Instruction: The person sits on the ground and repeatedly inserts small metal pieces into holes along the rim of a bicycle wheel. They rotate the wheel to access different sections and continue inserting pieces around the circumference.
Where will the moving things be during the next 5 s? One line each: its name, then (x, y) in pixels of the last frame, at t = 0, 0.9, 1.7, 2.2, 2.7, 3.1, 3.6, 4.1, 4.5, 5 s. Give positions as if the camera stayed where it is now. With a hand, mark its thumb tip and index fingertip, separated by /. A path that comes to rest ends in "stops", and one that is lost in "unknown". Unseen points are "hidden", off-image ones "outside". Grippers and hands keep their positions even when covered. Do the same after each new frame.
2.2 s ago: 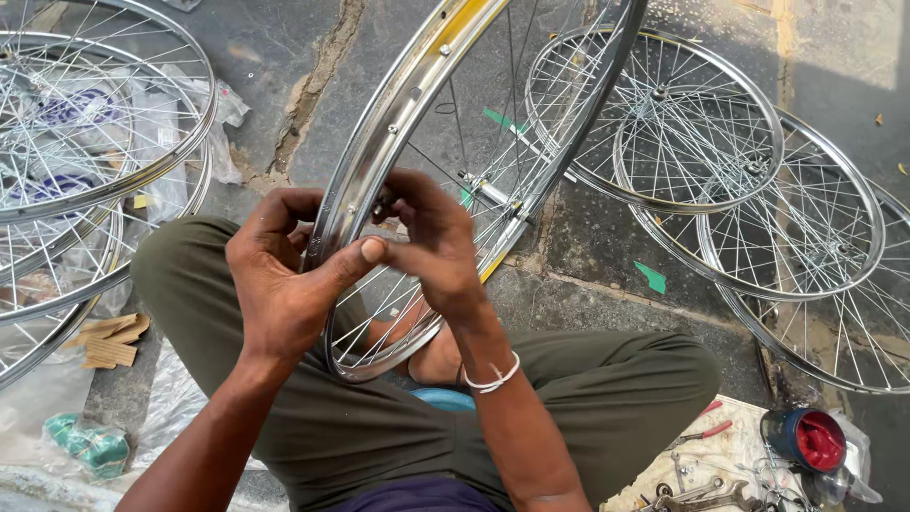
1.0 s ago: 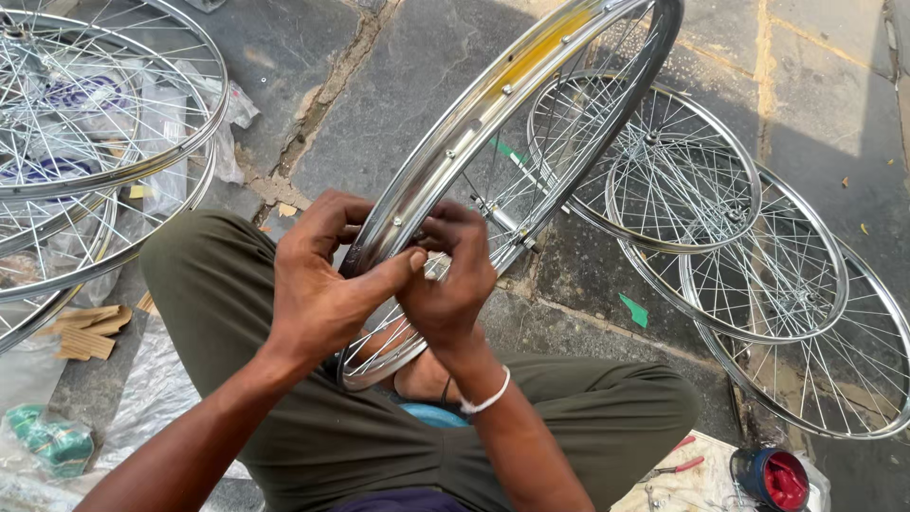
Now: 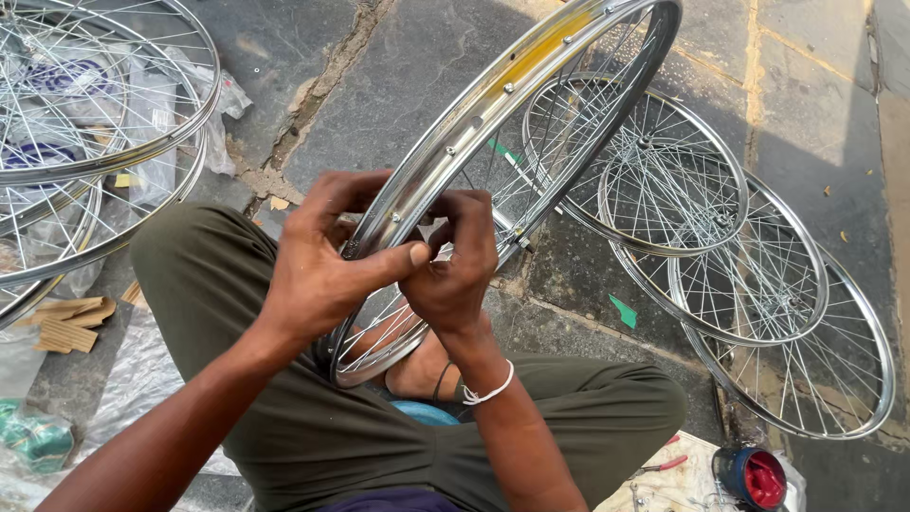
chrome spoked bicycle wheel: (500, 203) (505, 205) (478, 201) (498, 205) (514, 206) (511, 206) (504, 201) stops
small round metal spoke key: hidden hidden (458, 223) (438, 270) (434, 251) (434, 248) (427, 237) hidden hidden hidden
left hand: (415, 256)/(395, 187) (430, 271)/(424, 215) (459, 199)/(434, 142) (416, 282)/(390, 233) (419, 275)/(402, 210) (420, 272)/(398, 225) (417, 274)/(417, 229) (434, 263)/(422, 210) (437, 279)/(428, 231) (431, 279)/(431, 232)
right hand: (409, 225)/(436, 207) (414, 251)/(431, 222) (450, 243)/(472, 228) (440, 269)/(441, 235) (403, 258)/(429, 203) (425, 268)/(439, 235) (428, 251)/(449, 218) (410, 259)/(448, 242) (404, 271)/(443, 251) (407, 270)/(447, 240)

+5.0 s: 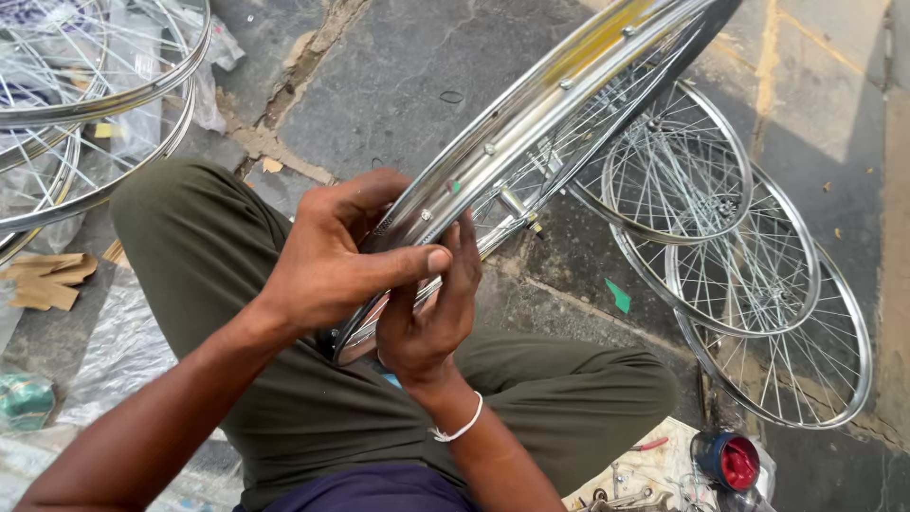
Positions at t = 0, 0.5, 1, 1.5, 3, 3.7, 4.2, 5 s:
chrome spoked bicycle wheel: (518, 182) (513, 190) (516, 181) (520, 191) (521, 174) (508, 165) (528, 178) (514, 177)
small round metal spoke key: hidden hidden hidden hidden (460, 243) (467, 201) (428, 223) (447, 242)
left hand: (439, 262)/(439, 213) (440, 268)/(435, 215) (440, 255)/(424, 220) (437, 253)/(413, 204) (438, 273)/(415, 227) (387, 291)/(383, 224) (425, 244)/(406, 178) (411, 293)/(400, 206)
right hand: (412, 252)/(455, 222) (403, 263)/(441, 241) (411, 245)/(451, 221) (421, 244)/(451, 237) (466, 257)/(442, 215) (466, 211)/(471, 199) (434, 246)/(429, 180) (432, 260)/(454, 233)

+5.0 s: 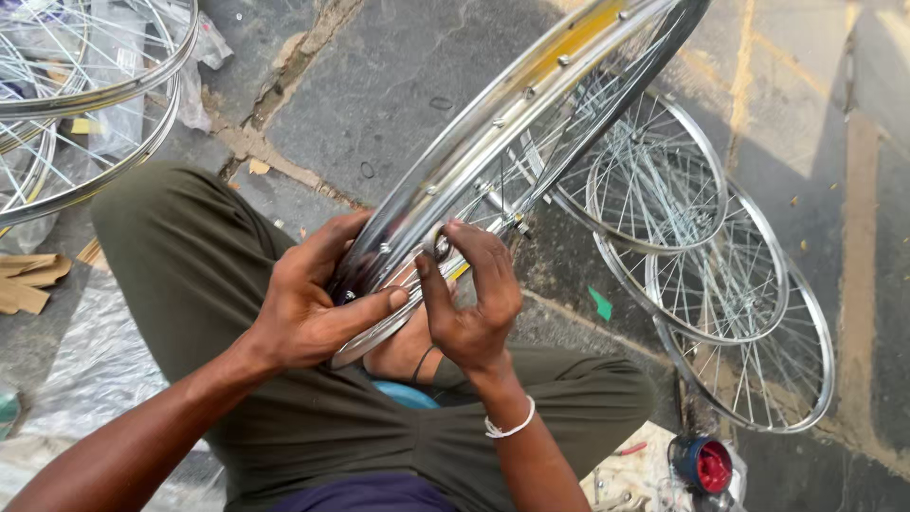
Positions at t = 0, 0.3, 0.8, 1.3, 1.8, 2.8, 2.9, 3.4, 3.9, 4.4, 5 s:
chrome spoked bicycle wheel: (505, 185) (511, 179) (512, 191) (509, 189) (500, 179) (519, 168) (519, 166) (500, 186) (508, 185) (513, 191) (508, 185)
small round metal spoke key: (438, 246) (439, 231) hidden hidden hidden hidden (459, 249) (454, 255) (448, 261) hidden hidden
left hand: (402, 296)/(393, 211) (424, 262)/(400, 204) (433, 279)/(434, 227) (440, 278)/(442, 225) (431, 270)/(439, 208) (447, 272)/(424, 226) (445, 272)/(413, 228) (423, 262)/(422, 202) (402, 286)/(377, 196) (415, 262)/(388, 202) (417, 253)/(384, 187)
right hand: (423, 264)/(445, 238) (447, 259)/(430, 196) (425, 235)/(467, 192) (416, 268)/(442, 236) (414, 266)/(448, 235) (472, 245)/(439, 221) (475, 263)/(445, 217) (411, 259)/(442, 223) (438, 281)/(473, 255) (405, 232)/(423, 182) (388, 225)/(429, 216)

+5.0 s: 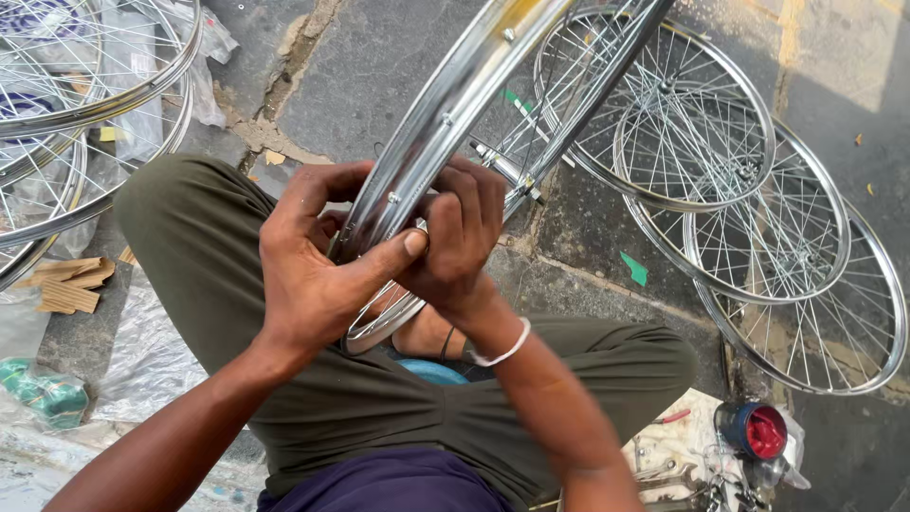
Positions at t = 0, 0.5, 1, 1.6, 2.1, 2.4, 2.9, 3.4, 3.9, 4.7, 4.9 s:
chrome spoked bicycle wheel: (503, 162) (498, 165) (489, 170) (499, 165) (496, 161) (503, 145) (506, 152) (506, 140) (506, 136) (490, 156) (501, 136)
small round metal spoke key: hidden hidden hidden hidden hidden (478, 208) (447, 231) hidden hidden hidden hidden
left hand: (410, 242)/(371, 176) (412, 252)/(387, 215) (414, 253)/(400, 207) (417, 254)/(400, 193) (412, 242)/(386, 183) (415, 305)/(381, 187) (433, 267)/(404, 207) (428, 270)/(400, 204) (441, 260)/(415, 209) (441, 276)/(444, 212) (440, 254)/(420, 218)
right hand: (383, 215)/(424, 202) (415, 221)/(426, 183) (425, 240)/(415, 185) (419, 215)/(454, 159) (389, 215)/(419, 196) (468, 204)/(476, 191) (451, 260)/(433, 199) (428, 223)/(443, 191) (461, 229)/(470, 186) (427, 253)/(455, 226) (452, 237)/(454, 190)

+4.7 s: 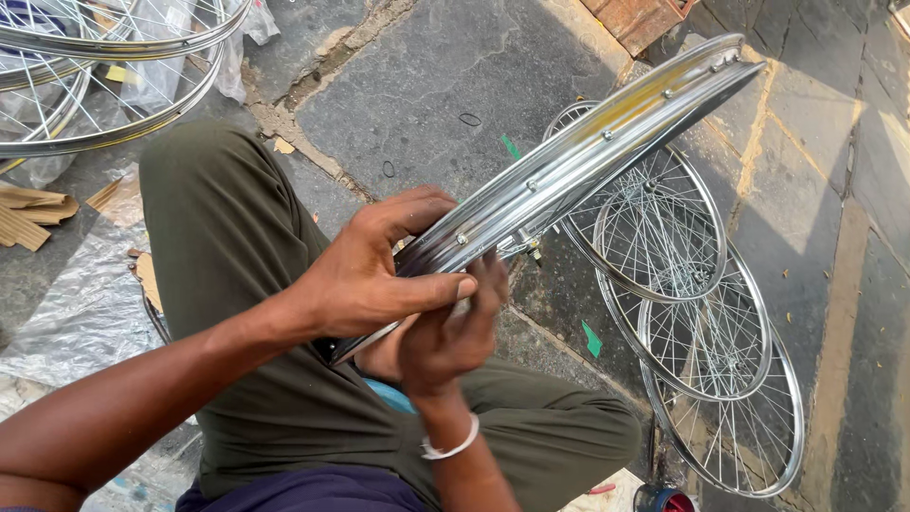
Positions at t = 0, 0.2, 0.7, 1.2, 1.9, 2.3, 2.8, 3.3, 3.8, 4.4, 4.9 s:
chrome spoked bicycle wheel: (533, 199) (541, 184) (534, 189) (556, 186) (554, 209) (549, 208) (540, 207) (541, 210) (531, 201) stops
small round metal spoke key: hidden hidden hidden hidden (442, 212) (452, 215) hidden hidden hidden hidden (515, 243)
left hand: (470, 293)/(483, 237) (465, 272)/(450, 235) (461, 286)/(454, 229) (431, 297)/(434, 231) (429, 255)/(419, 199) (430, 260)/(418, 205) (433, 274)/(438, 206) (442, 277)/(448, 219) (442, 265)/(439, 207) (437, 276)/(420, 207) (442, 278)/(446, 207)
right hand: (447, 269)/(479, 251) (470, 259)/(481, 218) (464, 257)/(495, 206) (508, 228)/(505, 221) (439, 252)/(445, 188) (432, 248)/(432, 193) (432, 239)/(461, 212) (434, 249)/(458, 226) (424, 249)/(458, 229) (436, 227)/(470, 214) (521, 252)/(538, 230)

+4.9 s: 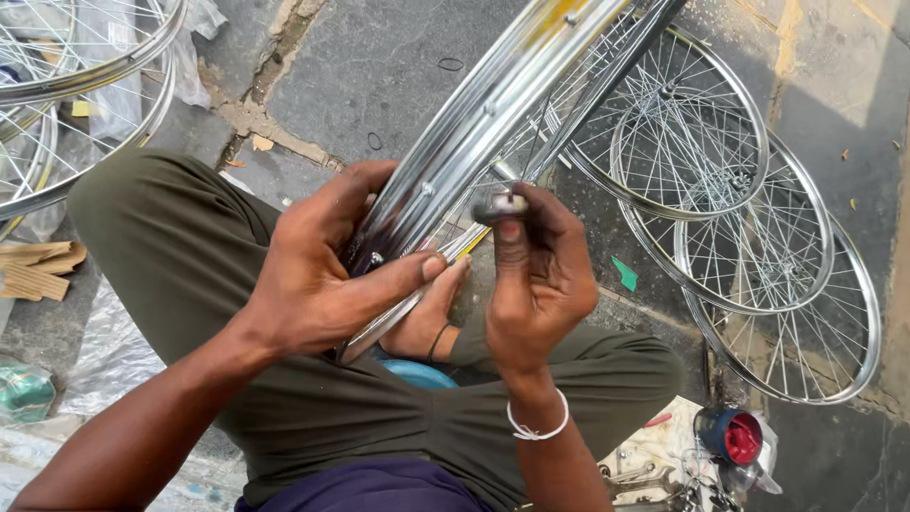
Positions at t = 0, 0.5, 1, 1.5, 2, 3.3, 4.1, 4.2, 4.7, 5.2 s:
chrome spoked bicycle wheel: (509, 154) (534, 155) (537, 152) (490, 130) (475, 132) (521, 130) (548, 147) (562, 142) (555, 143) (535, 137)
small round metal spoke key: (499, 208) (453, 180) hidden hidden hidden hidden (468, 175) (459, 179) hidden hidden
left hand: (421, 266)/(411, 183) (433, 227)/(416, 160) (451, 233)/(439, 163) (439, 225)/(406, 140) (447, 228)/(417, 178) (445, 244)/(418, 146) (450, 237)/(424, 138) (459, 232)/(429, 141) (436, 220)/(404, 155) (438, 226)/(416, 195)
right hand: (508, 216)/(524, 186) (461, 207)/(447, 155) (432, 204)/(477, 170) (424, 177)/(436, 128) (468, 191)/(445, 152) (472, 198)/(505, 158) (471, 186)/(485, 162) (468, 172)/(478, 151) (422, 181)/(456, 151) (456, 215)/(459, 179)

